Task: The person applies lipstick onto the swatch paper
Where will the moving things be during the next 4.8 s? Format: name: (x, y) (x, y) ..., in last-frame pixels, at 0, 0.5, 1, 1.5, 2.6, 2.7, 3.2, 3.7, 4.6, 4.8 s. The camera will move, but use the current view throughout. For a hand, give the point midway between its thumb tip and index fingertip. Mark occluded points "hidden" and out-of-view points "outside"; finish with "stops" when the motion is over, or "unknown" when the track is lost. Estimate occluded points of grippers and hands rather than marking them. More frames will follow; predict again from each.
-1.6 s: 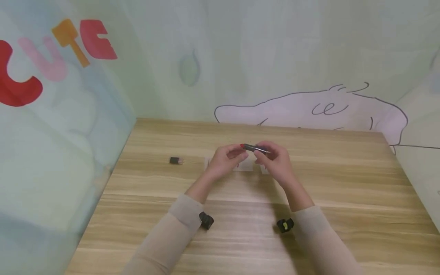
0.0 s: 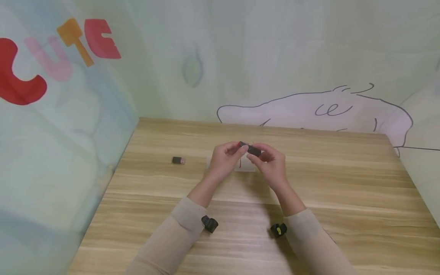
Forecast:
black lipstick tube: (251, 149) (248, 151) (250, 149) (254, 149) (253, 150) (253, 150) (253, 151) (249, 153) (245, 157) (244, 157)
small black lipstick cap with pinkish end: (179, 160) (179, 160) (179, 160) hidden (189, 158) (192, 156) (208, 156) (222, 152) (231, 151) (233, 151)
left hand: (240, 146) (236, 148) (220, 148) (192, 152) (188, 156) (192, 154) (202, 149) (209, 146) (217, 145) (221, 147)
right hand: (241, 151) (238, 152) (241, 151) (245, 151) (245, 152) (245, 152) (245, 153) (240, 155) (235, 158) (232, 158)

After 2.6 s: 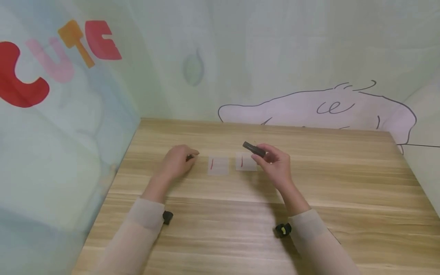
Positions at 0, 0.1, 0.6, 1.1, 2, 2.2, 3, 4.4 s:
black lipstick tube: (254, 149) (255, 149) (254, 150) (250, 152) (246, 156) (245, 156) (244, 157) (250, 180)
small black lipstick cap with pinkish end: (190, 157) (193, 156) (209, 156) (223, 151) (232, 150) (234, 150) (235, 152) hidden
left hand: (190, 156) (193, 154) (203, 148) (210, 146) (218, 144) (222, 147) (225, 149) (240, 180)
right hand: (246, 151) (246, 151) (246, 152) (242, 154) (236, 157) (233, 157) (233, 158) (233, 185)

